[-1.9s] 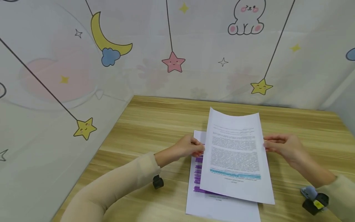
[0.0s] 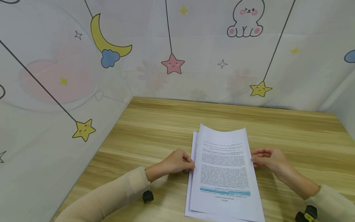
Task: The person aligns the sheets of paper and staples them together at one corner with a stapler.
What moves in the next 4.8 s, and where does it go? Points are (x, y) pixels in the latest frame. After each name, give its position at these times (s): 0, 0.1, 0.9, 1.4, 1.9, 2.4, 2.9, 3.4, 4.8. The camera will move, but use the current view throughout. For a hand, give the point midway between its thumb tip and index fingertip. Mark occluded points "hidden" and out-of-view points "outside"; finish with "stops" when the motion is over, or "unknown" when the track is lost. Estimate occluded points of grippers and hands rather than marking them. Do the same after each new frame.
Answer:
left hand: (191, 167) (191, 167) (189, 168) (187, 166) (185, 152) (189, 144) stops
right hand: (246, 156) (246, 156) (246, 158) (248, 157) (250, 151) (249, 146) (246, 145) stops

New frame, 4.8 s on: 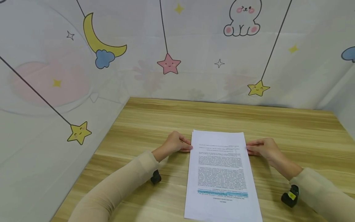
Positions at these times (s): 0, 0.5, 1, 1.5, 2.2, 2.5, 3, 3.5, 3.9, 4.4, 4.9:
printed sheet with blue highlighting: (221, 173) (221, 173) (221, 172) (222, 172) (223, 170) (224, 165) (225, 154) (225, 139) (229, 122) (230, 111) (231, 115)
left hand: (188, 146) (189, 146) (190, 146) (190, 145) (191, 142) (191, 138) (193, 127) (194, 114) (195, 106) (194, 101) (193, 102)
right hand: (242, 145) (241, 145) (240, 145) (240, 144) (242, 139) (245, 134) (246, 124) (250, 110) (254, 98) (263, 93) (267, 96)

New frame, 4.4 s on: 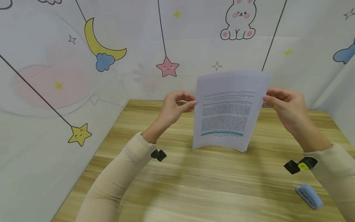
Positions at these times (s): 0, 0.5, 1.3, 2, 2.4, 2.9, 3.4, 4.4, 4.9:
right hand: (259, 94) (262, 97) (264, 100) (263, 102) (263, 102) (264, 103) (264, 104) (263, 100) (261, 100)

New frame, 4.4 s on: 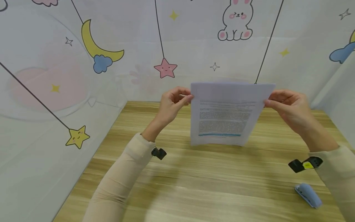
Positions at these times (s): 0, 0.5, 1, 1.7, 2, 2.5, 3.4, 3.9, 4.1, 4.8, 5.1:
printed sheet with blue highlighting: (226, 115) (227, 115) (227, 116) (226, 118) (225, 121) (223, 135) (219, 158) (219, 165) (219, 167) (219, 170) (219, 171)
left hand: (189, 97) (190, 99) (189, 99) (188, 98) (187, 98) (186, 107) (186, 124) (186, 131) (187, 133) (188, 136) (187, 137)
right hand: (260, 100) (258, 101) (260, 103) (261, 101) (260, 102) (255, 111) (245, 129) (242, 135) (241, 137) (239, 140) (238, 141)

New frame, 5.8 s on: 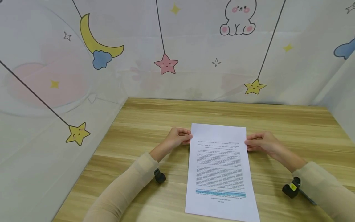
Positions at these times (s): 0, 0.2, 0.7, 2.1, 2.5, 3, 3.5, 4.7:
small light blue stapler: (308, 197) (308, 197) (308, 197) (308, 197) (310, 194) (311, 194) (303, 180) (255, 140)
right hand: (240, 141) (241, 141) (254, 141) (296, 172) (297, 181) (301, 186) (292, 172) (248, 139)

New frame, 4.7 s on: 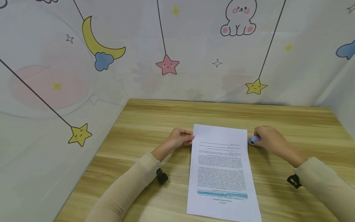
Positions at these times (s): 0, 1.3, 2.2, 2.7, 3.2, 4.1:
small light blue stapler: (256, 141) (248, 136) (248, 135) (248, 135) (249, 136) hidden
right hand: (250, 140) (240, 137) (240, 136) (239, 134) (235, 114) unknown

